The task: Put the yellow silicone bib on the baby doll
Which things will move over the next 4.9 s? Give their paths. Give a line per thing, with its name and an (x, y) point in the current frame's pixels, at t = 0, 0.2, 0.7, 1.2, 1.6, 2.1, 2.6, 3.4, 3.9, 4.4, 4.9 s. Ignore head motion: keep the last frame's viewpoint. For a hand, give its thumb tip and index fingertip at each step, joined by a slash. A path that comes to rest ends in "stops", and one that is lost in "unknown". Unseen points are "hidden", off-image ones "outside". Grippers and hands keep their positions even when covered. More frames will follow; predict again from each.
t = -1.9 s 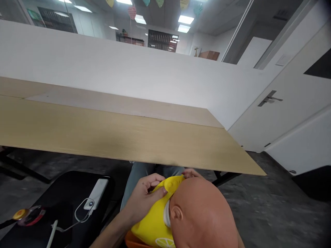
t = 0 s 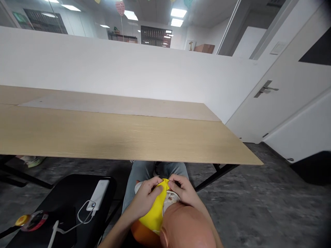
yellow silicone bib with orange pocket: (154, 214) (154, 214) (153, 215) (153, 215) (153, 216) (153, 215) (150, 213) (147, 220) (149, 221) stops
left hand: (164, 186)/(165, 192) (164, 188)/(167, 193) (167, 185)/(164, 190) (162, 187)/(160, 192) (166, 185)/(162, 193) (163, 187)/(163, 193) (161, 188)/(160, 191) (149, 197)/(147, 200) (151, 211)/(158, 192) (151, 211)/(157, 195) (153, 209)/(160, 194)
right hand: (168, 181)/(171, 189) (168, 182)/(171, 190) (169, 181)/(171, 189) (168, 182)/(171, 188) (165, 188)/(170, 188) (168, 180)/(171, 188) (176, 173)/(174, 177) (175, 175)/(174, 175) (171, 185)/(177, 183) stops

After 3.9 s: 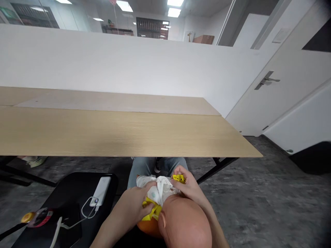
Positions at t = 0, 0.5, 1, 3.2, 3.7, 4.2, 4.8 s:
baby doll: (170, 208) (169, 209) (169, 208) (166, 126) (165, 121) (165, 121) (164, 114)
yellow silicone bib with orange pocket: (151, 215) (150, 215) (151, 215) (165, 133) (164, 127) (165, 129) (164, 124)
left hand: (151, 205)/(159, 187) (152, 205)/(158, 189) (154, 203)/(160, 189) (160, 116)/(162, 114) (160, 117)/(161, 115) unknown
right hand: (171, 180)/(177, 178) (171, 182)/(175, 179) (172, 180)/(174, 178) (176, 116)/(176, 119) (172, 117)/(172, 118) (172, 118)/(172, 119) (175, 103)/(175, 106)

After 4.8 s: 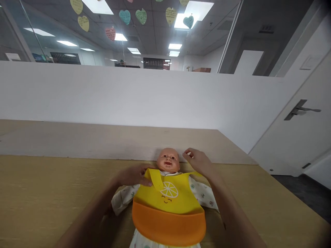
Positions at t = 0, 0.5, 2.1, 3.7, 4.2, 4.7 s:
left hand: (150, 184)/(159, 172) (148, 166)/(145, 172) (149, 239)/(156, 217) (137, 181)/(139, 176) unknown
right hand: (184, 154)/(184, 157) (191, 157)/(188, 150) outside/(185, 235) (189, 173)/(198, 180) unknown

